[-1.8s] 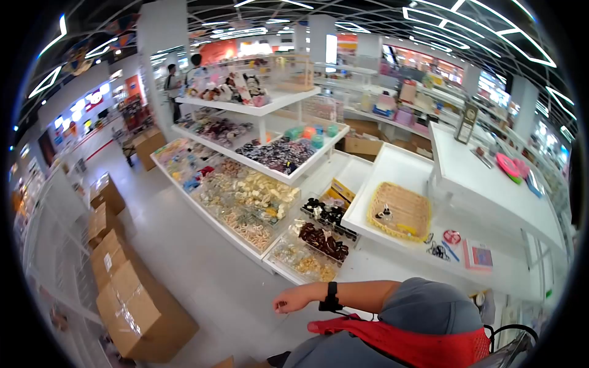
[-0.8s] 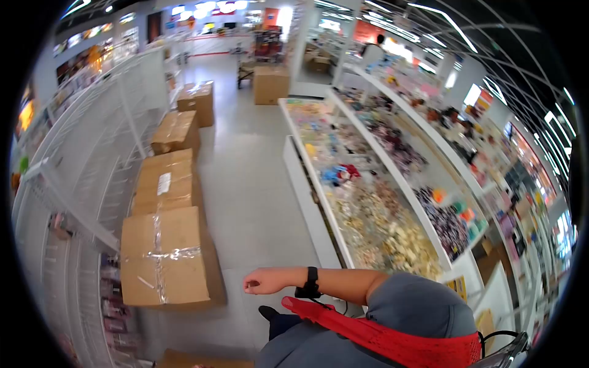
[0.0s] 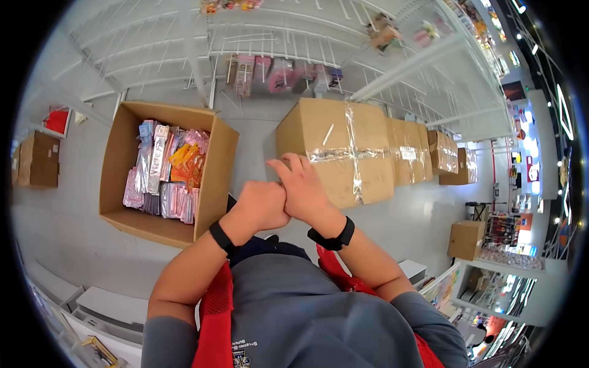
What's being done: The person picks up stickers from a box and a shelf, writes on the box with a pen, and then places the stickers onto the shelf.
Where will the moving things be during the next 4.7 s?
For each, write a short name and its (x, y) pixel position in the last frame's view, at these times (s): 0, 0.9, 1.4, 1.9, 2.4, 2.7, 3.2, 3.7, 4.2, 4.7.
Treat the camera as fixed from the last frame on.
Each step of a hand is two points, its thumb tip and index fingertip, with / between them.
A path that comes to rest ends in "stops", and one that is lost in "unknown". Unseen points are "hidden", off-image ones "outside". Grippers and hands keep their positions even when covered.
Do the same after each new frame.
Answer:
bunch of long sticker packs with pink and cream headers: (243, 75) (243, 75) (243, 75) (233, 66) (232, 68) (232, 68) (231, 93) (232, 95) (211, 118) (201, 165)
left hand: (282, 208)/(277, 201) (197, 109)/(202, 106) (214, 91)/(213, 95) (209, 105)/(207, 104) (208, 106)/(207, 105) (209, 106)/(207, 105) (208, 107)/(206, 104) (196, 159)/(195, 152) (170, 136)/(160, 118) (163, 169)/(198, 144)
right hand: (281, 186)/(272, 164) (192, 113)/(167, 104) (222, 82)/(218, 81) (232, 61)/(235, 51) (233, 58)/(235, 54) (232, 60)/(234, 58) (228, 78)/(230, 77) (228, 84)/(228, 84) (185, 90)/(183, 90) (178, 125)/(175, 122)

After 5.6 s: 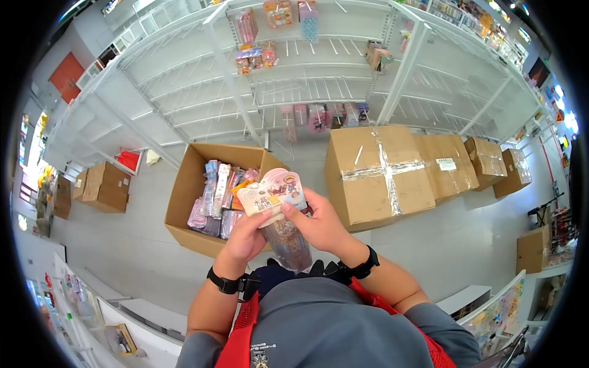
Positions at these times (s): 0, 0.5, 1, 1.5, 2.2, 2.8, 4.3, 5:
bunch of long sticker packs with pink and cream headers: (281, 216) (204, 238) (126, 257) (102, 267) (90, 270) (80, 234) (73, 188) (67, 189)
left hand: (267, 211)/(279, 192) (197, 238)/(201, 218) (120, 259)/(121, 241) (97, 270)/(97, 257) (84, 272)/(82, 264) (74, 237)/(74, 233) (68, 190)/(73, 186) (63, 189)/(71, 181)
right hand: (284, 206)/(278, 195) (203, 233)/(203, 225) (125, 248)/(129, 241) (99, 258)/(102, 252) (89, 253)/(90, 251) (82, 220)/(83, 220) (74, 178)/(77, 173) (66, 188)/(66, 184)

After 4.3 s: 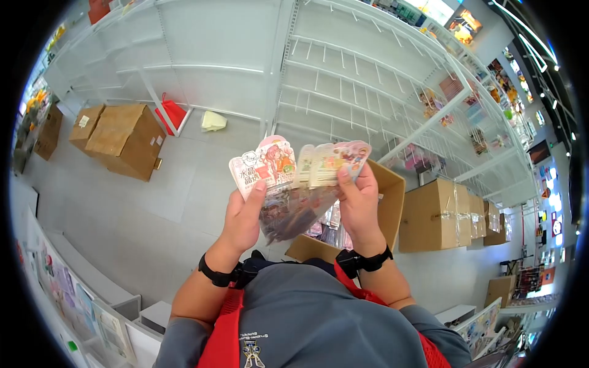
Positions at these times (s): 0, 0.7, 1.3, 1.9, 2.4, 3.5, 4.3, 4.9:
bunch of long sticker packs with pink and cream headers: (294, 184) (290, 186) (373, 195) (425, 181) (437, 180) (408, 179) (366, 140) (350, 181)
left hand: (261, 180)/(277, 172) (233, 172)/(274, 158) (341, 178)/(361, 163) (437, 186)/(431, 175) (449, 183)/(442, 167) (423, 177)/(423, 173) (392, 140)/(398, 133) (364, 154)/(364, 150)
right hand: (341, 169)/(337, 154) (320, 189)/(330, 178) (415, 194)/(417, 179) (465, 174)/(461, 164) (473, 178)/(471, 169) (441, 162)/(445, 152) (374, 174)/(378, 152) (361, 216)/(359, 212)

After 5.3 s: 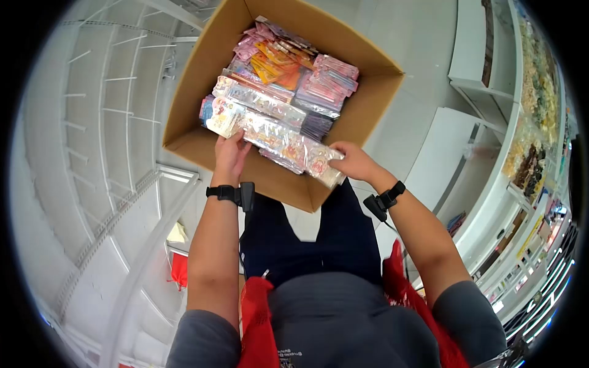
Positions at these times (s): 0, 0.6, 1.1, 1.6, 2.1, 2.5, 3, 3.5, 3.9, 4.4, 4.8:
bunch of long sticker packs with pink and cream headers: (274, 140) (257, 103) stops
left hand: (240, 129)/(238, 122) (231, 102)/(225, 99) (230, 102)/(229, 103) (280, 151)/(298, 161) (226, 119)/(227, 121) (221, 115)/(220, 116) (335, 166)/(342, 186) (431, 269)/(424, 238) outside/(422, 321) outside (477, 366)/(496, 333)
right hand: (330, 161)/(329, 152) (294, 113)/(298, 107) (292, 112)/(308, 102) (276, 179)/(266, 161) (295, 150)/(293, 141) (293, 141)/(291, 135) (314, 195)/(302, 162) (406, 323)/(407, 294) outside outside outside/(453, 359)

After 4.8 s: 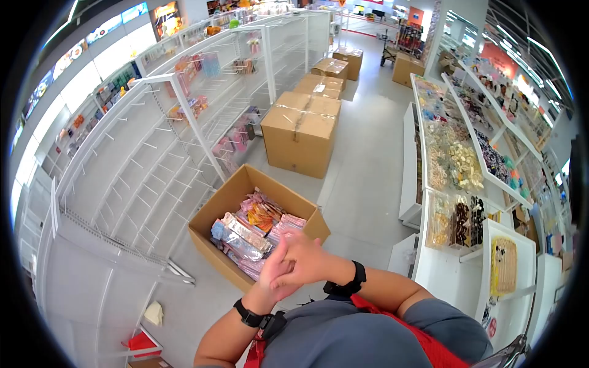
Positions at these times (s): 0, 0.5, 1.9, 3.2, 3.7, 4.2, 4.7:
white pen: hidden hidden (294, 97) (275, 128) (297, 168) (295, 204) (294, 248)
left hand: (281, 235)/(309, 231) (382, 156)/(387, 168) (304, 104)/(305, 106) (294, 161)/(297, 163) (320, 242)/(323, 244) (292, 282)/(299, 285) (272, 296)/(263, 297)
right hand: (276, 287)/(281, 268) (389, 152)/(381, 156) (295, 97)/(296, 101) (274, 123)/(280, 128) (297, 165)/(297, 171) (295, 208)/(290, 209) (291, 250)/(288, 251)

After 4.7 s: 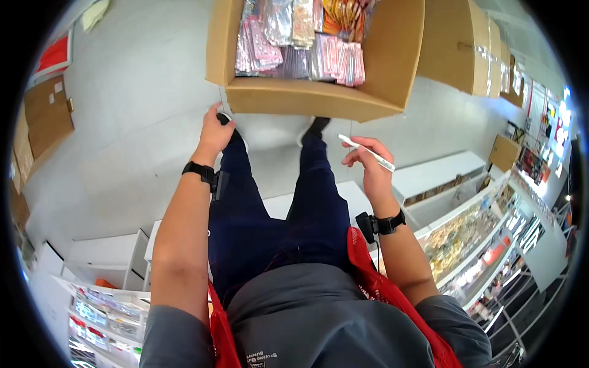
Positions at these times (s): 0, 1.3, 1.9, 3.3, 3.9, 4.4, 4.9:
white pen: (366, 153) (302, 122) (299, 123) (301, 124) (300, 123) (312, 124) (441, 207)
open cardboard box of stickers: (311, 44) (298, 87) (292, 89) hidden (285, 85) (314, 74) (314, 74)
left hand: (233, 119)/(221, 105) (248, 119)/(249, 118) (248, 120)/(249, 119) unknown
right hand: (359, 148)/(353, 140) (291, 109)/(295, 112) (290, 110)/(296, 113) (291, 112)/(295, 113) (290, 110)/(295, 112) (309, 118)/(309, 105) (465, 199)/(441, 204)

